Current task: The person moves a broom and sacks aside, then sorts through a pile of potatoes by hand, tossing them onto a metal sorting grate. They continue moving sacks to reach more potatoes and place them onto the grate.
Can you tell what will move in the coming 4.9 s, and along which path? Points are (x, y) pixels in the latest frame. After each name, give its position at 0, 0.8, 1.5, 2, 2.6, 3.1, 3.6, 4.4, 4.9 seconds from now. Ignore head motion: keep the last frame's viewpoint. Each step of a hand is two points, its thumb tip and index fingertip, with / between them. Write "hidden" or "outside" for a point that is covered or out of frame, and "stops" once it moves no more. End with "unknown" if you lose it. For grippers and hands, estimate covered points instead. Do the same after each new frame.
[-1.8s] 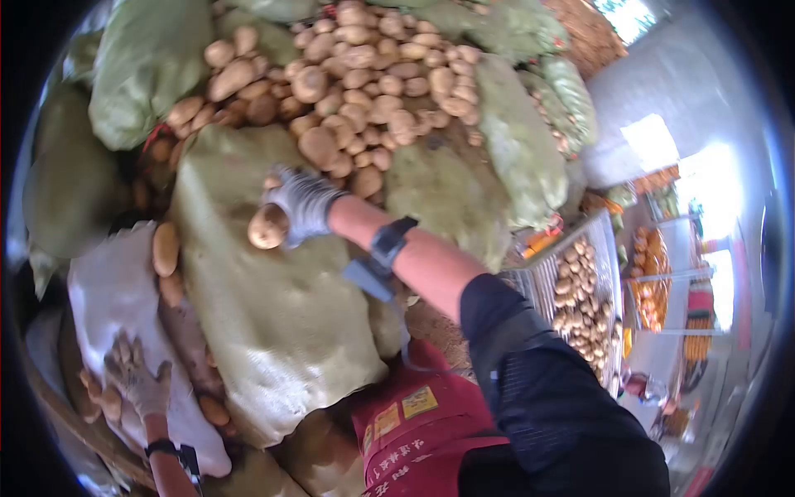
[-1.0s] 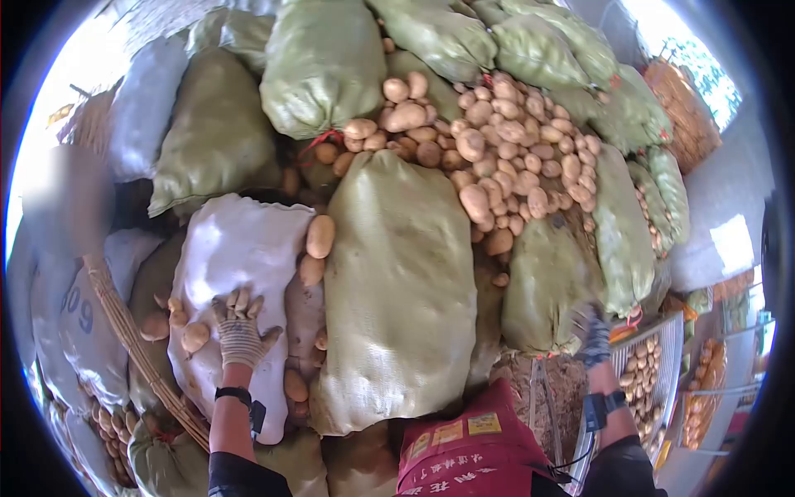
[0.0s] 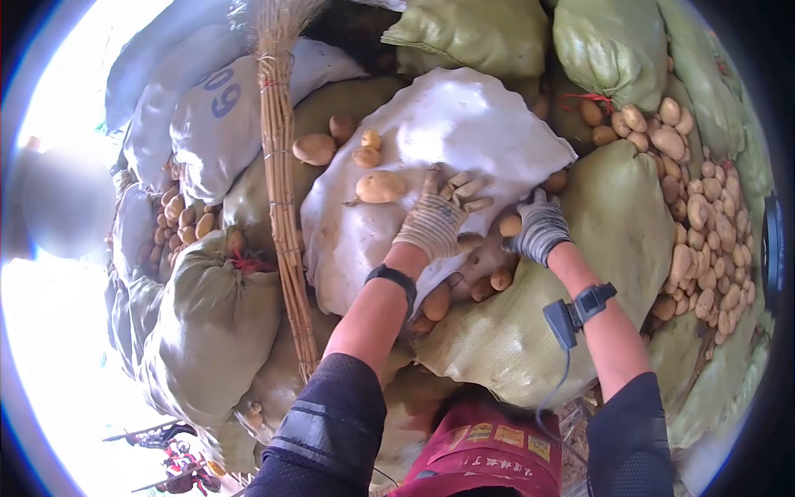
long yellow potato: (511, 225) (491, 274) (619, 399) hidden hidden hidden hidden hidden hidden
oval potato: (436, 302) (436, 302) (436, 302) (436, 302) (514, 270) (586, 236) (559, 208) (579, 248) (594, 285)
brown potato: (555, 181) (555, 181) (555, 181) (555, 181) (555, 181) (555, 181) hidden hidden (586, 342)
right hand: (506, 244)/(521, 209) (493, 299)/(496, 252) (635, 380)/(610, 368) outside (416, 315)/(425, 284) (592, 206)/(578, 209) (541, 191)/(549, 182) (535, 193)/(538, 185) (601, 305)/(585, 296)

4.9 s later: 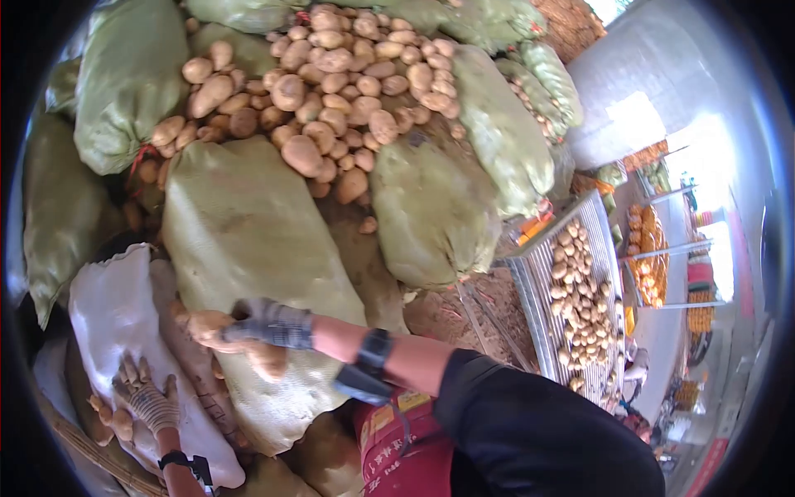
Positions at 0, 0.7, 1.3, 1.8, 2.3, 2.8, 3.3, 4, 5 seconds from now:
oval potato: hidden hidden hidden hidden (436, 102) (436, 102) (436, 102) (446, 145) (522, 139)
left hand: (169, 386)/(139, 361) (308, 284)/(279, 257) (302, 286)/(279, 263) (304, 285)/(278, 262) (371, 246)/(351, 216) (419, 147)/(389, 148) (396, 146)/(387, 151) (402, 138)/(393, 144) (389, 139)/(371, 137)
right hand: (225, 339)/(233, 328) (537, 242)/(539, 242) (438, 199)/(458, 166) (436, 201)/(457, 166) (435, 207)/(454, 164) (445, 208)/(443, 169) (447, 95)/(434, 68) (455, 158)/(446, 121) (532, 150)/(515, 143)

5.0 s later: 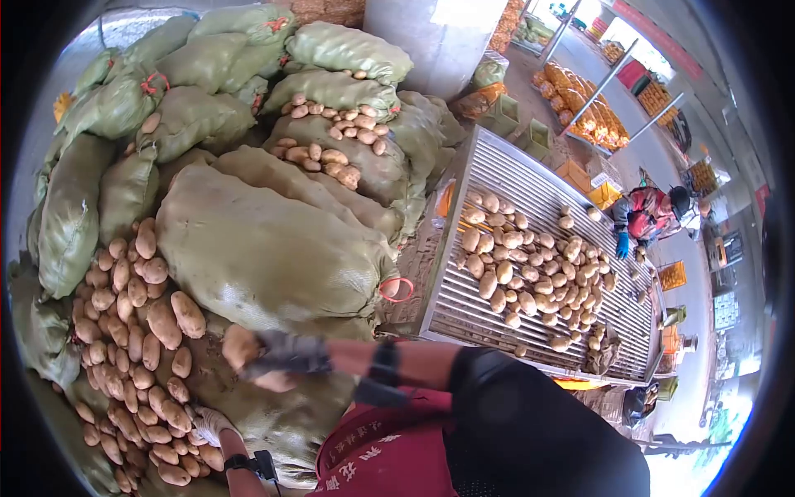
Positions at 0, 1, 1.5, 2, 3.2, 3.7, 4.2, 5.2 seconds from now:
large dirt-speckled potato: (188, 314) (188, 314) (208, 347) (230, 354) hidden hidden hidden hidden
large oblong potato: (164, 323) (164, 323) (164, 323) (164, 323) (167, 325) (213, 379) (307, 424) (456, 323)
left hand: (192, 405)/(185, 405) (218, 412)/(201, 417) (219, 412)/(200, 414) (217, 414)/(200, 414) (220, 413)/(201, 417) (219, 411)/(200, 416) (269, 429)/(286, 393) (251, 431)/(228, 420)
right hand: (249, 378)/(239, 363) (247, 350)/(232, 343) (195, 350)/(185, 327) (235, 350)/(228, 332) (157, 338)/(159, 293) (226, 405)/(188, 348) (279, 392)/(290, 390) (457, 320)/(460, 311)

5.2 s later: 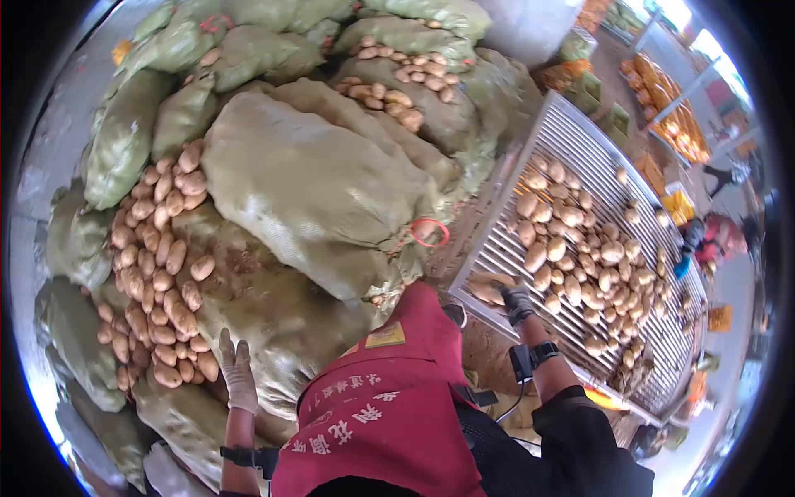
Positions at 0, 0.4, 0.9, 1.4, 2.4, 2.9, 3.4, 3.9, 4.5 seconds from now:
small oval potato: (202, 267) (202, 267) (202, 267) (202, 267) (202, 267) (199, 290) (250, 215) hidden hidden
small blemished potato: (191, 294) (191, 294) (191, 294) (191, 294) (191, 294) (209, 279) (240, 253) hidden hidden
left hand: (243, 344)/(226, 330) (229, 321)/(206, 319) (200, 307)/(205, 323) (200, 310)/(207, 318) (199, 309)/(206, 321) (199, 312)/(203, 318) (201, 313)/(202, 316) (196, 390)/(173, 383) (180, 414)/(168, 419)
right hand: (490, 284)/(497, 276) (472, 295)/(484, 282) (248, 187)/(232, 148) (195, 202)/(179, 182) (463, 135)/(462, 113) (194, 312)/(183, 286) (223, 251)/(228, 227) (577, 159)/(585, 149) (197, 336)/(175, 326)

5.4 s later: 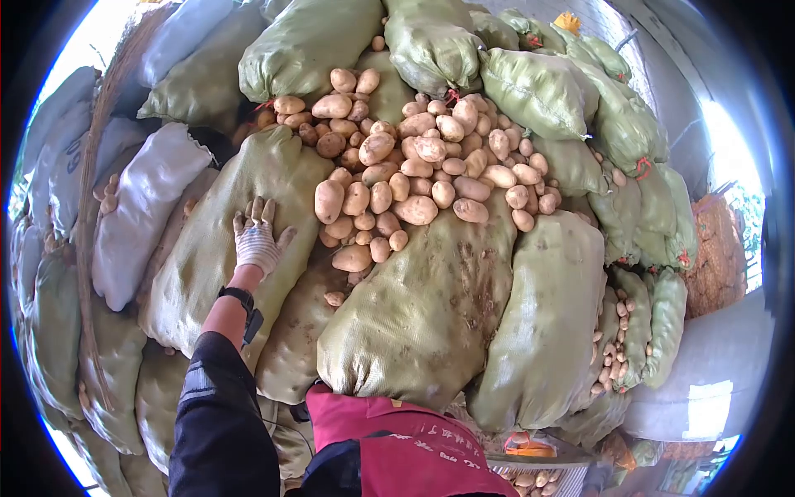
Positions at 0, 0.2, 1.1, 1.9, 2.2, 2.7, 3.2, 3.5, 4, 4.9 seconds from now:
oval potato: (355, 199) (355, 199) (381, 225) hidden hidden hidden hidden hidden hidden hidden
large pinkish potato: (329, 200) (329, 200) (329, 200) (329, 200) (329, 200) (329, 200) (332, 220) (334, 217) (334, 220) hidden
handful of potatoes: hidden hidden hidden (365, 248) (365, 248) (361, 251) (356, 255) (361, 259) (358, 263) hidden
right hand: (589, 452)/(603, 445) (520, 349)/(541, 324) (381, 240)/(384, 205) (587, 465)/(591, 462) (448, 278)/(451, 258) (374, 261)/(363, 211) (365, 265)/(366, 218) (352, 236)/(370, 224) (352, 257)/(358, 231) outside

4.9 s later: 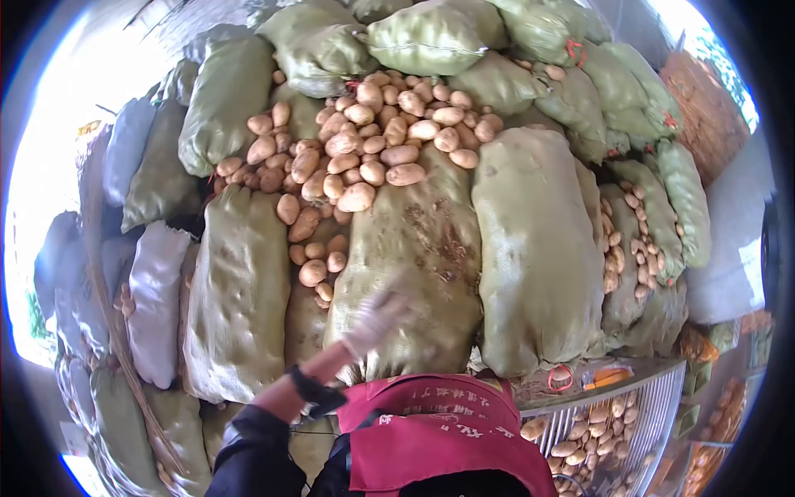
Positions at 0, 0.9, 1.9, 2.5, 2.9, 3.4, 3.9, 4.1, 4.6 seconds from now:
handful of potatoes: (318, 261) (302, 267) (482, 288) hidden hidden hidden hidden hidden hidden
small potato: hidden hidden hidden hidden (311, 275) (310, 253) (309, 231) hidden hidden
small knobby potato: hidden hidden hidden hidden (314, 284) (314, 284) (314, 284) (317, 285) (338, 273)
left hand: (406, 299)/(407, 275) (295, 266)/(304, 282) (444, 251)/(455, 251) (486, 307)/(485, 271) (246, 268)/(227, 252) (241, 262)/(225, 253) stops
right hand: (635, 443)/(634, 439) (303, 255)/(324, 238) (495, 261)/(477, 261) (626, 495)/(627, 491) (544, 279)/(541, 263) (319, 294)/(296, 265) (316, 255)/(307, 243) (323, 290)/(325, 264) (332, 254)/(340, 249)

